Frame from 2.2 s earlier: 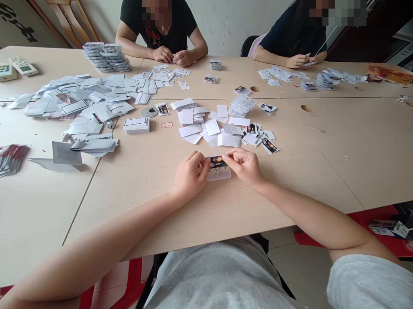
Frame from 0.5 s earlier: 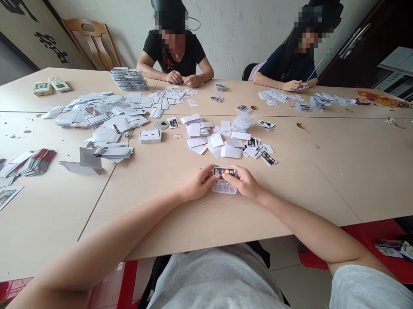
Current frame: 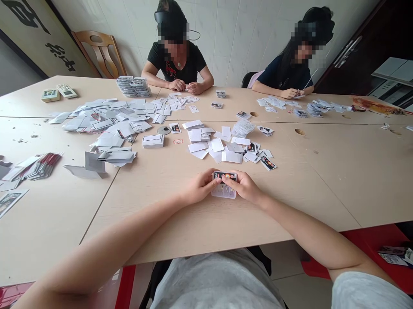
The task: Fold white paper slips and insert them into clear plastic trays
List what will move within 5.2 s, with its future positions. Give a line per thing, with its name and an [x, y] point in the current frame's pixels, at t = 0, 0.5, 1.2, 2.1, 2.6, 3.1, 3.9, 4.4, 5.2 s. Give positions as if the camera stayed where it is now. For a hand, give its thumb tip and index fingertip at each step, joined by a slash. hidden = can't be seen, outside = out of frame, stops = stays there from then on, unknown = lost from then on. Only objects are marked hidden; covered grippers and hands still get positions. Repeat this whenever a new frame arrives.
clear plastic tray with black label: [224, 185] [222, 127] [185, 88] stops
clear plastic tray: hidden hidden [242, 127] [214, 180] [226, 187] [223, 195] stops
black printed sticker label: [268, 163] [268, 163] [268, 163] [268, 163] [268, 162] [261, 141] [223, 170] [220, 170] [217, 172]
left hand: [223, 179]/[224, 177] [214, 171]/[211, 158] [217, 179]/[217, 168] [216, 185]/[217, 173] [218, 196]/[229, 193] [223, 205]/[231, 196] [220, 183]/[221, 175] [218, 179]/[218, 169] [217, 175]/[218, 176]
right hand: [224, 178]/[220, 179] [230, 130]/[233, 134] [240, 133]/[245, 119] [245, 149]/[238, 129] [268, 171]/[271, 159] [255, 152]/[255, 149] [222, 179]/[221, 180] [225, 178]/[229, 182] [220, 180]/[219, 171]

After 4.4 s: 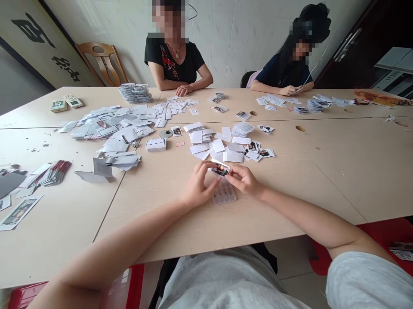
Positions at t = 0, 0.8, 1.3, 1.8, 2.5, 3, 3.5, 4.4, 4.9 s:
black printed sticker label: [221, 169] [218, 171] [221, 172] [224, 170] [226, 168] [226, 166] [228, 164] [229, 161] [230, 160]
white backing paper slip: hidden hidden [216, 172] [213, 170] [210, 168] [210, 167] [210, 167] [209, 163] [209, 162]
left hand: [219, 179]/[219, 168] [219, 175]/[220, 175] [218, 174]/[219, 174] [212, 167]/[211, 171] [206, 164]/[207, 168] [204, 163]/[205, 167] [201, 162]/[204, 167] [201, 161]/[208, 159] [200, 161]/[207, 159]
right hand: [226, 177]/[231, 181] [222, 179]/[220, 171] [226, 174]/[226, 174] [228, 169]/[230, 172] [232, 165]/[233, 169] [234, 163]/[235, 167] [235, 160]/[236, 164] [237, 159]/[237, 162] [238, 159]/[237, 160]

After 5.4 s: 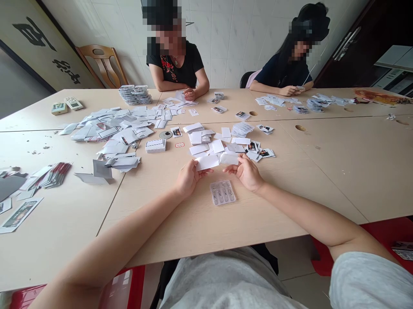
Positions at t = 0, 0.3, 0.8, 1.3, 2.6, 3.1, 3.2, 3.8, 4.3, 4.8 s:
clear plastic tray: [223, 193] [223, 193] [223, 193] [223, 193] [224, 194] [224, 195] [224, 194] [224, 196] [224, 193] [219, 180]
black printed sticker label: [229, 159] [229, 159] [229, 158] [230, 158] [220, 180] [223, 183] [223, 183] [225, 188] [232, 168] [232, 165]
white backing paper slip: [208, 162] [207, 161] [207, 161] [206, 161] [193, 158] stops
left hand: [199, 161]/[206, 159] [199, 162]/[205, 159] [199, 162]/[205, 159] [198, 162]/[205, 158] [222, 193]/[223, 188] [222, 204]/[224, 201] [222, 207]/[224, 203] [219, 211]/[222, 206] [227, 197]/[222, 183] [222, 187]/[216, 169]
right hand: [238, 158]/[238, 160] [238, 158]/[239, 160] [238, 158]/[239, 160] [239, 158]/[240, 160] [222, 193]/[220, 180] [223, 182]/[222, 182] [224, 182]/[222, 180] [225, 188]/[225, 188] [235, 168]/[237, 170] [233, 163]/[233, 167]

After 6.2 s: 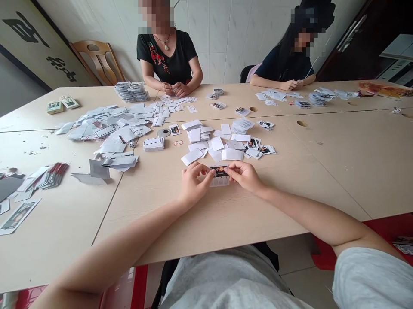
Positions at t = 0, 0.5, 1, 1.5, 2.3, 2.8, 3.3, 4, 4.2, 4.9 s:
clear plastic tray: [219, 178] [219, 178] [221, 179] [221, 179] [221, 178] [222, 178] [224, 172] [224, 171] [223, 172] [226, 173]
black printed sticker label: [219, 172] [220, 172] [220, 173] [221, 172] [221, 172] [221, 173] [225, 165] stops
left hand: [213, 171]/[208, 177] [212, 170]/[208, 177] [212, 172]/[209, 178] [212, 172]/[209, 179] [212, 172]/[208, 178] [211, 171]/[208, 178] [208, 166]/[204, 172] [218, 166]/[223, 170] [219, 168]/[225, 171] [222, 170]/[226, 176]
right hand: [226, 170]/[229, 173] [226, 170]/[231, 175] [226, 170]/[236, 176] [227, 170]/[236, 177] [227, 170]/[236, 176] [226, 169]/[239, 176] [233, 163]/[248, 171] [232, 162]/[246, 170] [232, 166]/[236, 167] [226, 171]/[222, 182]

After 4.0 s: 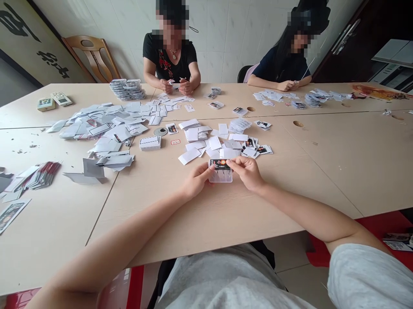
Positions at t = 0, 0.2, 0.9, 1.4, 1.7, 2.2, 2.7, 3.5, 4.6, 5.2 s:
clear plastic tray: [221, 171] [220, 171] [223, 173] [221, 174] [220, 174] [215, 112] [212, 105] stops
black printed sticker label: [221, 164] [220, 165] [222, 166] [221, 167] [221, 168] [218, 114] hidden hidden hidden hidden
clear plastic tray: hidden hidden hidden hidden hidden hidden [237, 126] [207, 177] stops
left hand: [215, 165]/[220, 169] [216, 168]/[222, 170] [219, 169]/[223, 176] [215, 169]/[221, 175] [216, 168]/[222, 173] [204, 161]/[207, 158] [211, 168]/[212, 166] [209, 172]/[205, 162] [169, 132]/[168, 125] [168, 129]/[165, 122]
right hand: [229, 162]/[243, 170] [229, 166]/[233, 167] [223, 171]/[219, 181] [224, 165]/[221, 179] [228, 157]/[229, 162] [224, 121]/[227, 125] [238, 132]/[240, 125] [222, 204]/[210, 184] [220, 191]/[205, 190] [216, 191]/[205, 189]

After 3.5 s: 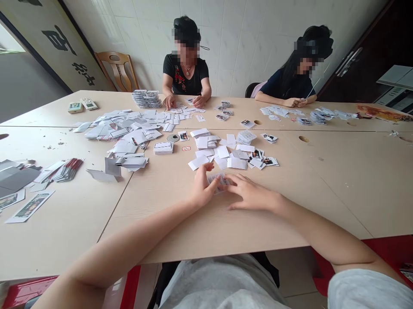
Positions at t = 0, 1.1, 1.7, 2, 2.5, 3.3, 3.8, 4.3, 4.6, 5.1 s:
black printed sticker label: [183, 136] [183, 134] [184, 136] [184, 134] [208, 153] [221, 173] stops
left hand: [219, 177]/[215, 167] [182, 137]/[181, 131] [181, 135]/[180, 129] [183, 135]/[180, 134] [214, 157]/[208, 152] [226, 175]/[221, 173] [226, 179]/[224, 171] [226, 179]/[222, 178] stops
right hand: [229, 210]/[219, 189] [228, 197]/[213, 195] [224, 196]/[213, 193] [224, 195]/[212, 191] [226, 180]/[223, 173] [225, 180]/[224, 182] [227, 179]/[226, 182] [227, 178]/[230, 184] [228, 176]/[231, 182] [229, 175]/[231, 180]

